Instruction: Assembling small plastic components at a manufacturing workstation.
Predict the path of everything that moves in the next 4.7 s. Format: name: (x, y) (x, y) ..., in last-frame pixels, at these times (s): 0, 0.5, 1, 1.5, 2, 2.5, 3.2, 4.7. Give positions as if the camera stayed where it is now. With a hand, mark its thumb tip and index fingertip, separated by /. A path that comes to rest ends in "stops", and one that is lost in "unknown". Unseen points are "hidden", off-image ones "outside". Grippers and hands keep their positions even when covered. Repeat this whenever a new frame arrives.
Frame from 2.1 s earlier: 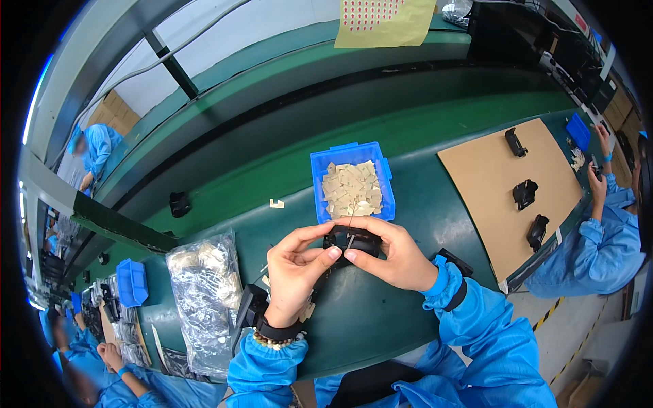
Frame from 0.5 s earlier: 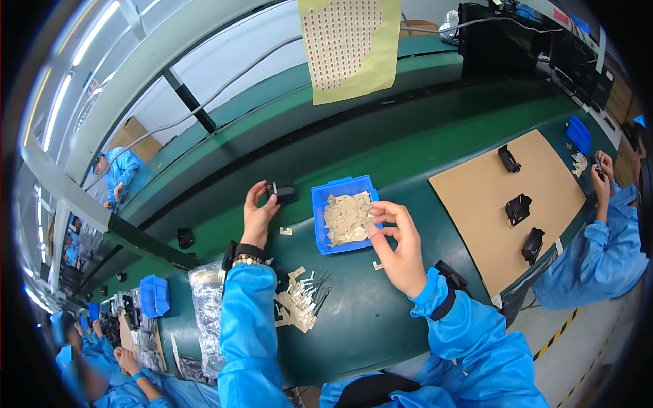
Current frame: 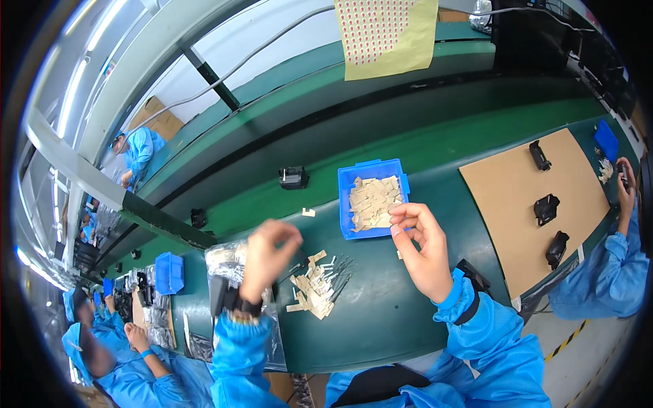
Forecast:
black plastic housing: (546, 209) (546, 209) (546, 209) (546, 209) (546, 209) (546, 209) (543, 207) (373, 246)
small black flex strip with wire: hidden hidden hidden (362, 250) (337, 269) (350, 255) (339, 247) (342, 264)
left hand: (297, 240)/(295, 236) (323, 298)/(316, 297) (314, 298)/(310, 299) (349, 248)/(349, 242) (356, 262)/(354, 256) (344, 253)/(344, 251) (331, 246)/(330, 242) (341, 260)/(341, 259)
right hand: (394, 231)/(394, 214) (387, 237)/(383, 227) (384, 238)/(381, 227) (377, 241)/(358, 236) (365, 264)/(364, 247) (368, 249)/(368, 241) (538, 218)/(549, 207) (377, 229)/(380, 204)

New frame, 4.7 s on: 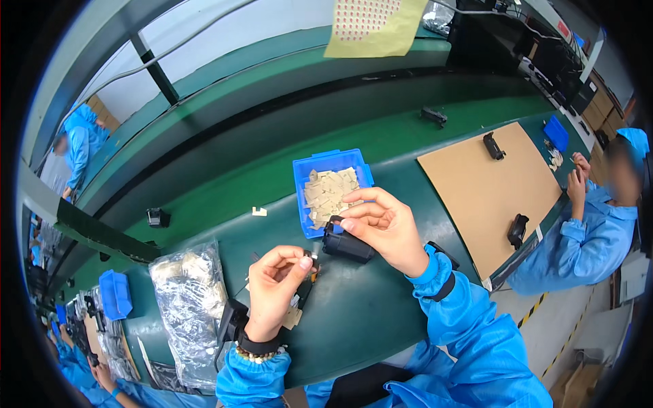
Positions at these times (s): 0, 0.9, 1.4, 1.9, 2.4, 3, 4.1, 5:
black plastic housing: (348, 243) (351, 252) (343, 252) (326, 245) (328, 245) (329, 247) (327, 248) (322, 244)
small black flex strip with wire: (311, 265) (337, 280) (337, 278) hidden hidden hidden hidden hidden
left hand: (310, 261)/(308, 260) (330, 274)/(321, 273) (332, 274)/(323, 240) (316, 264)/(306, 238) (317, 267)/(307, 239) (320, 270)/(310, 242) (320, 274)/(306, 244) (305, 259)/(301, 236)
right hand: (348, 224)/(347, 196) (341, 234)/(335, 222) (342, 237)/(340, 213) (329, 267)/(339, 260) (337, 261)/(344, 261) (336, 262)/(346, 262) (340, 258)/(349, 258) (333, 251)/(335, 225)

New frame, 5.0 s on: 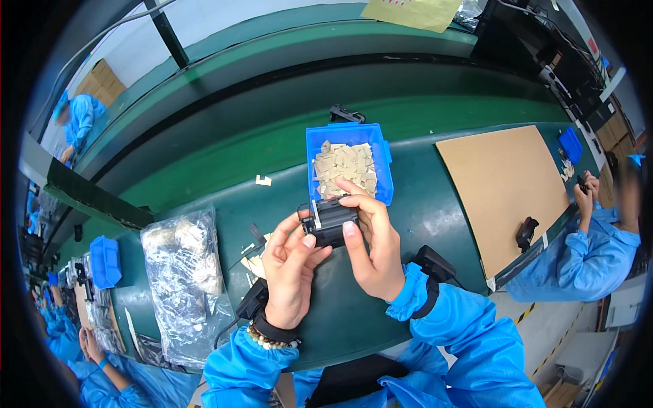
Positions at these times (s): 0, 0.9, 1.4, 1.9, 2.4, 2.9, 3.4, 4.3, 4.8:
black plastic housing: (331, 221) (326, 220) (350, 203) (389, 179) (379, 194) (374, 211) (368, 216) (335, 224) (349, 223)
left hand: (309, 236)/(307, 211) (306, 238)/(293, 225) (302, 229)/(300, 224) (342, 198)/(335, 167) (334, 211)/(331, 204) (324, 203)/(312, 177) (315, 225)/(316, 173) (306, 223)/(302, 192) (328, 249)/(325, 199)
right hand: (341, 231)/(346, 201) (327, 249)/(347, 200) (340, 232)/(368, 195) (365, 211)/(399, 180) (351, 226)/(380, 198) (341, 243)/(379, 219) (340, 254)/(387, 223) (333, 256)/(359, 224) (344, 233)/(338, 200)

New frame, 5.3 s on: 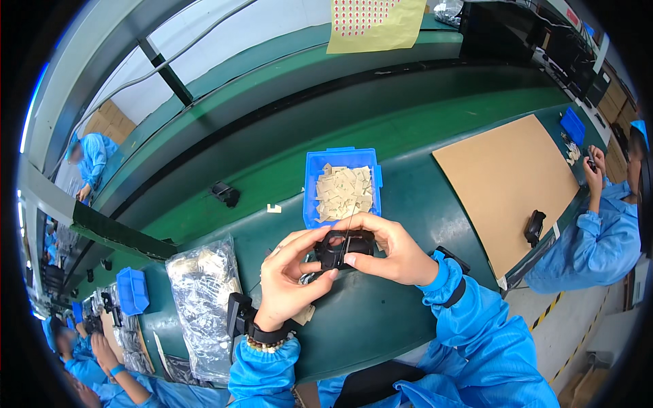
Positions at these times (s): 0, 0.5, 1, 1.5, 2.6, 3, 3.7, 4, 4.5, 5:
black plastic housing: (345, 248) (345, 246) (285, 156) (213, 194) stops
small black flex strip with wire: hidden hidden hidden hidden hidden (317, 282) (329, 270) (334, 273) (330, 261) (331, 262)
left hand: (334, 272)/(326, 227) (331, 270)/(324, 226) (274, 172)/(257, 144) (245, 183)/(231, 160) (300, 305)/(295, 304) (297, 286)/(291, 284) (322, 264)/(324, 258) (325, 267)/(331, 262) (326, 261)/(325, 257) (310, 245)/(307, 239)
right hand: (349, 259)/(334, 229) (346, 259)/(332, 230) (376, 216)/(386, 184) (383, 268)/(377, 257) (340, 271)/(335, 265) (336, 268)/(325, 258) (340, 272)/(335, 249) (342, 264)/(341, 247) (341, 260)/(342, 250) (362, 231)/(361, 195)

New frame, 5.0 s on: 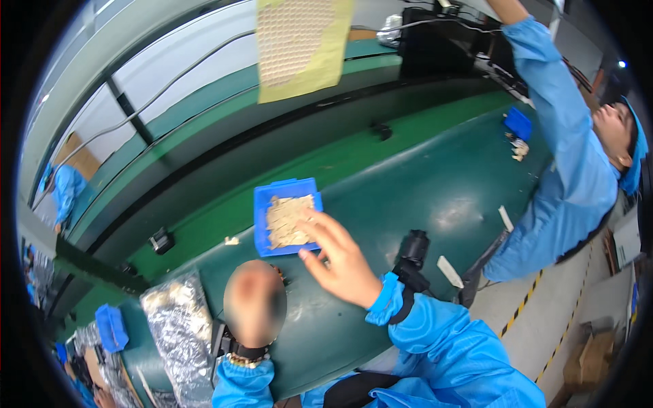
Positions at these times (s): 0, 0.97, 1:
black plastic housing: (413, 248) (327, 270) (321, 270)
left hand: (267, 271)/(263, 266) (283, 286)/(281, 281) (284, 289)/(283, 283)
right hand: (308, 253)/(302, 222) (321, 223)/(322, 232) (308, 225)/(313, 231)

